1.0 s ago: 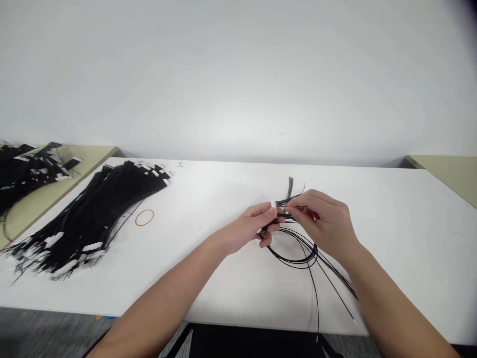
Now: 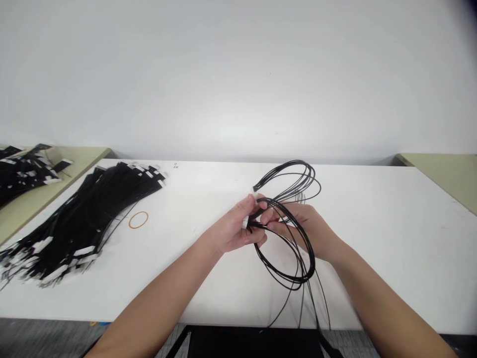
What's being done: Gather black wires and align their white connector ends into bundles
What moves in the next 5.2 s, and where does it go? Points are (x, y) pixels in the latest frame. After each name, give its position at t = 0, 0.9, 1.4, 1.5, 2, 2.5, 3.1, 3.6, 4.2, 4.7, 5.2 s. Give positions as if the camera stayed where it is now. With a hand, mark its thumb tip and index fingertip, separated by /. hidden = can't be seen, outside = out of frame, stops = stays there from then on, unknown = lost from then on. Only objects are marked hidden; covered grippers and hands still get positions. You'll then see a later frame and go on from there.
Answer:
black wire harness with white connectors: (282, 217) (280, 226) (279, 226) (279, 226) (281, 226) (284, 221) (282, 208) (288, 218) (286, 220) (288, 224) (288, 225)
left hand: (251, 193)/(263, 211) (247, 199)/(264, 214) (246, 199)/(263, 217) (245, 200)/(263, 216) (246, 201)/(262, 220) (253, 200)/(265, 217) (249, 190)/(262, 204) (263, 197)/(272, 209) (261, 195)/(269, 209) (265, 197)/(271, 212) (266, 197)/(271, 213)
right hand: (272, 224)/(268, 228) (268, 234)/(262, 232) (268, 234)/(265, 239) (268, 238)/(267, 243) (265, 228)/(263, 232) (266, 228)/(267, 234) (269, 217)/(273, 219) (293, 222)/(295, 222) (323, 204)/(312, 199) (348, 171)/(332, 168) (305, 203)/(300, 198)

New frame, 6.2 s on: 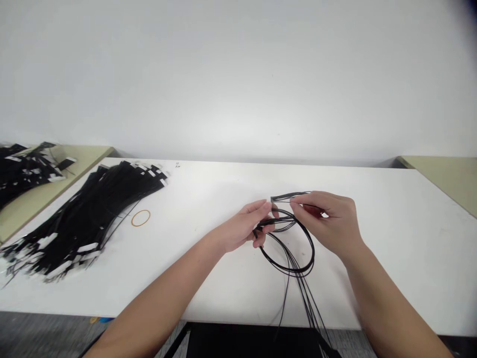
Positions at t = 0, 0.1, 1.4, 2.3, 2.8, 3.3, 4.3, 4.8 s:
black wire harness with white connectors: (287, 228) (287, 228) (277, 206) (280, 207) (283, 214) (285, 218) stops
left hand: (271, 201)/(278, 215) (272, 202)/(278, 218) (250, 184)/(260, 197) (252, 186)/(262, 197) (258, 190)/(266, 203) (262, 192)/(269, 208) (262, 195)/(271, 209) (264, 196)/(271, 210)
right hand: (297, 206)/(295, 209) (297, 207)/(295, 211) (277, 219)/(275, 220) (290, 204)/(289, 207) (323, 185)/(315, 181) (323, 194)/(322, 182) (300, 207)/(308, 215) (301, 207)/(310, 216)

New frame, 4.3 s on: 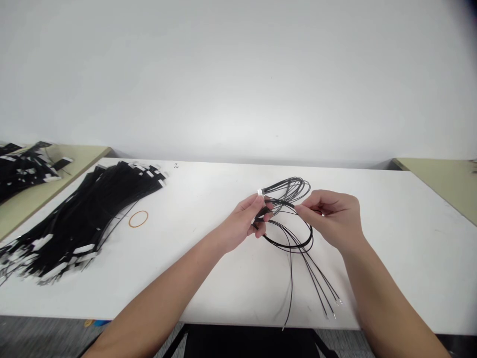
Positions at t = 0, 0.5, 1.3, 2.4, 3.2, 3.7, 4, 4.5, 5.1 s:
left hand: (261, 195)/(270, 210) (263, 197)/(270, 211) (267, 201)/(272, 212) (273, 206)/(270, 221) (271, 203)/(276, 218) (252, 192)/(264, 209) (251, 195)/(263, 212) (248, 194)/(261, 209) (254, 194)/(265, 208)
right hand: (299, 208)/(306, 215) (300, 208)/(309, 217) (300, 205)/(308, 213) (287, 207)/(284, 208) (294, 200)/(291, 199) (274, 215)/(272, 216) (268, 225)/(265, 230) (272, 224)/(266, 219) (272, 225)/(269, 223)

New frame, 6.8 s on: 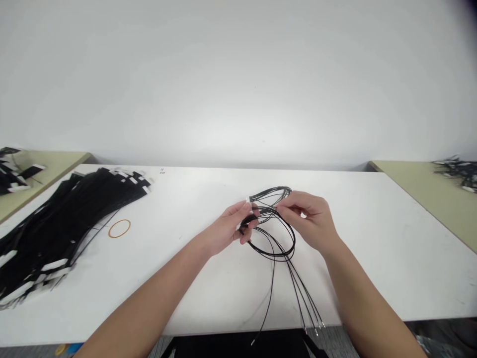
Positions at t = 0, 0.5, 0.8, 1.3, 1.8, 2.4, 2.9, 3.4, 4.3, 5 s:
left hand: (250, 203)/(256, 217) (252, 205)/(256, 220) (252, 206)/(258, 220) (253, 206)/(258, 220) (254, 208)/(259, 221) (257, 210)/(259, 223) (253, 207)/(260, 221) (253, 206)/(260, 221) (253, 206)/(260, 221) (256, 209)/(261, 224)
right hand: (282, 210)/(280, 214) (283, 211)/(282, 218) (283, 211)/(283, 218) (283, 212)/(283, 219) (282, 214)/(284, 223) (283, 208)/(286, 219) (281, 209)/(288, 219) (283, 209)/(285, 218) (282, 209)/(285, 219) (275, 209)/(274, 213)

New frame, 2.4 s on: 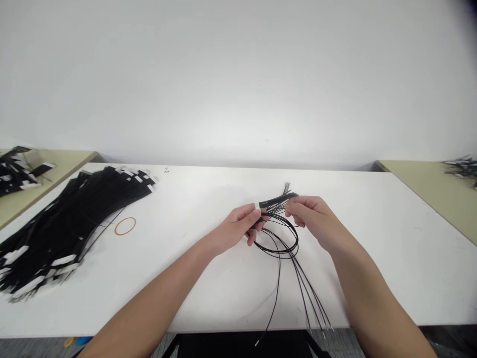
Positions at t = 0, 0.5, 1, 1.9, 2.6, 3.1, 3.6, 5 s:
black wire harness with white connectors: (276, 224) (278, 225) (279, 224) (278, 225) (277, 227) (279, 228) (271, 211) (274, 217)
left hand: (261, 209)/(263, 222) (257, 206)/(264, 221) (257, 205)/(264, 221) (257, 205)/(264, 220) (260, 208)/(266, 223) (261, 209)/(268, 225) (240, 193)/(251, 205) (246, 196)/(256, 208)
right hand: (288, 207)/(290, 219) (286, 208)/(293, 219) (287, 209)/(290, 218) (287, 208)/(290, 218) (280, 209)/(279, 212) (274, 211)/(273, 216) (292, 199)/(288, 204) (287, 199)/(289, 201)

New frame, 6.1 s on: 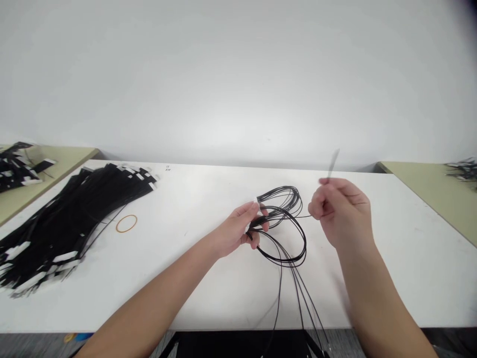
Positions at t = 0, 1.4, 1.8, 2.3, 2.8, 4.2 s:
left hand: (259, 202)/(265, 216) (265, 210)/(269, 223) (266, 212)/(269, 224) (266, 212)/(269, 224) (261, 207)/(268, 221) (243, 198)/(256, 216)
right hand: (324, 187)/(321, 183) (292, 211)/(295, 220) (283, 209)/(284, 216) (278, 211)/(277, 216) (288, 201)/(284, 201) (262, 228)/(261, 235)

